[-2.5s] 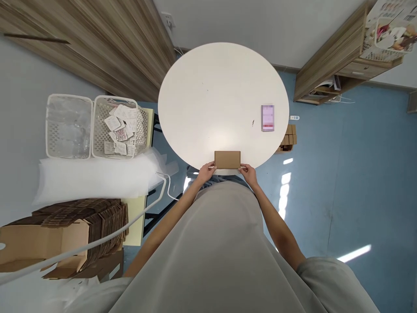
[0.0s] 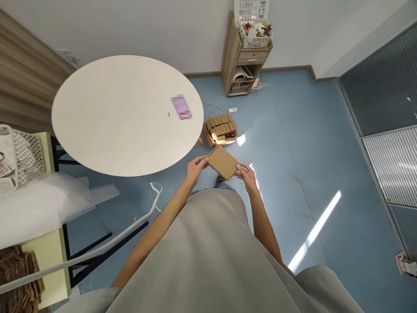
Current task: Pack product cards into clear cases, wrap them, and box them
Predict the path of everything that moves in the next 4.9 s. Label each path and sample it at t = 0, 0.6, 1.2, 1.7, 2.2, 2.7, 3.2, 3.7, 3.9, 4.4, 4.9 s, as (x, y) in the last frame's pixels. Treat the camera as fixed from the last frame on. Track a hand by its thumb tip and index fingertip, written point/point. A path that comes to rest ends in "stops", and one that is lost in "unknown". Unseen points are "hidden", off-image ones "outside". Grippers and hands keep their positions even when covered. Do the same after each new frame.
small brown cardboard box: (223, 163) (243, 141) (243, 121) (234, 122) (230, 131) (232, 129) (228, 132) (228, 133) (228, 133) (228, 133) hidden
left hand: (208, 158)/(209, 157) (240, 147)/(234, 148) (241, 127)/(238, 130) (232, 127)/(231, 129) (227, 134)/(227, 136) (230, 133)/(230, 134) (227, 136)/(225, 137) (232, 133)/(232, 134) (235, 131)/(235, 133) (231, 112)/(231, 118) (221, 103)/(225, 111)
right hand: (237, 165)/(239, 166) (250, 145)/(253, 150) (250, 121)/(253, 128) (239, 122)/(243, 126) (233, 131)/(236, 133) (236, 131)/(238, 132) (231, 133)/(232, 135) (231, 134)/(232, 135) (234, 129)/(235, 130) (241, 109)/(241, 115) (233, 102)/(231, 108)

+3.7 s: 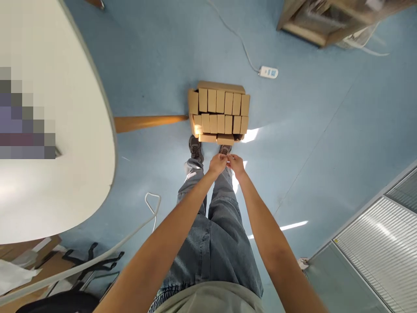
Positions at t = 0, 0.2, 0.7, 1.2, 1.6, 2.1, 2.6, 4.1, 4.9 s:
left hand: (228, 156)/(227, 158) (231, 168)/(228, 170) (216, 208)/(212, 206) unknown
right hand: (227, 153)/(226, 156) (230, 164)/(231, 166) (252, 212)/(248, 196) outside unknown

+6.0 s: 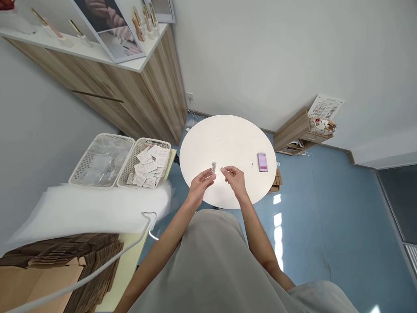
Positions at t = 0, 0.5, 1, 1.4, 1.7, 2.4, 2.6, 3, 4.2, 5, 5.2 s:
press-on nail product card: (214, 168) (213, 170) (213, 171) (212, 169) (212, 168) (212, 172) (213, 169) (213, 173) (213, 172) (212, 175) (212, 176)
left hand: (216, 174)/(213, 169) (207, 173)/(205, 170) (204, 170)/(211, 172) (204, 169)/(215, 172) (211, 174)/(208, 170) (203, 172)/(205, 170) (203, 172)/(206, 170) (205, 172)/(206, 169) (205, 174)/(206, 172) stops

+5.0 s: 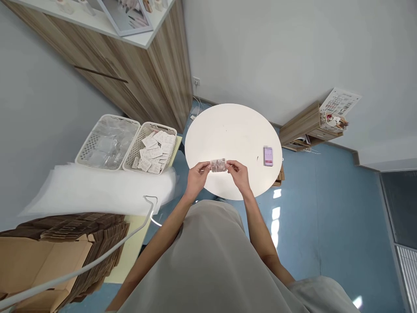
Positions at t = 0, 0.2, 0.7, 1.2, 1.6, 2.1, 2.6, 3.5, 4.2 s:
press-on nail product card: (218, 165) (218, 166) (225, 168) (211, 173) stops
white foam wrap sheet: (104, 190) (104, 190) (104, 190) (104, 190) (104, 190) (104, 190) (99, 191) (175, 170) (232, 161)
left hand: (212, 165)/(212, 164) (212, 165)/(212, 163) (228, 170)/(227, 171) (201, 173)/(200, 167) (164, 182)/(159, 178) (144, 189)/(138, 187) (135, 193)/(140, 192) (186, 172)/(188, 172) (232, 173)/(231, 163)
right hand: (226, 164)/(225, 164) (226, 164)/(225, 164) (224, 167)/(222, 169) (218, 173)/(220, 170) (191, 173)/(194, 168) (148, 184)/(152, 182) (140, 186)/(144, 184) (193, 156)/(196, 157) (249, 172)/(248, 173)

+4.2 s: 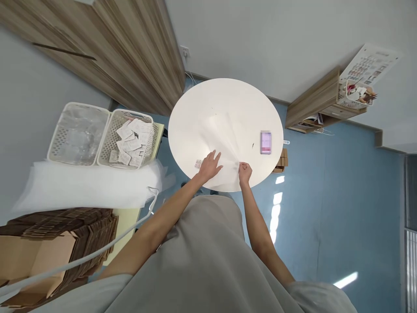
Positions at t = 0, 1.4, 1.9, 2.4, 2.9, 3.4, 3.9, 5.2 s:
white foam wrap sheet: (223, 150) (220, 154) (171, 146) (102, 175) (87, 186) stops
clear plastic hinged case: hidden hidden hidden hidden hidden hidden (68, 140) (156, 150)
left hand: (221, 165)/(220, 153) (217, 168)/(216, 164) (142, 152)/(148, 151) (49, 197)/(39, 200) (75, 153)/(61, 144) (76, 152)/(65, 148) (79, 156)/(72, 149) (144, 154)/(152, 143)
right hand: (240, 163)/(240, 164) (229, 164)/(230, 164) (143, 173)/(145, 173) (92, 202)/(90, 202) (90, 203)/(98, 197) (93, 195)/(100, 188) (115, 187)/(120, 182) (162, 155)/(169, 153)

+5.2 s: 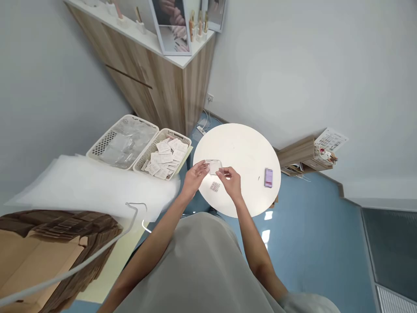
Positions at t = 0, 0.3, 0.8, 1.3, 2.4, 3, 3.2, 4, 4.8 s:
press-on nail product card: (215, 187) (215, 187) hidden hidden hidden (215, 188) (214, 188) (252, 176) (227, 180)
clear plastic hinged case: (213, 167) (226, 174) (239, 182) (236, 181) (231, 186) (217, 189) (216, 189) (231, 178) (230, 173)
left hand: (211, 169)/(207, 161) (232, 177)/(222, 164) (240, 181)/(241, 174) (241, 188)/(238, 170) (232, 184)/(231, 175) (216, 187)/(211, 179) (214, 187)/(210, 178) (228, 172)/(229, 167) (227, 168)/(231, 164)
right hand: (218, 171)/(219, 171) (231, 178)/(229, 177) (236, 193)/(239, 172) (234, 193)/(233, 175) (237, 172)/(233, 179) (215, 191)/(218, 184) (215, 192)/(217, 185) (249, 180)/(255, 173) (226, 188)/(229, 176)

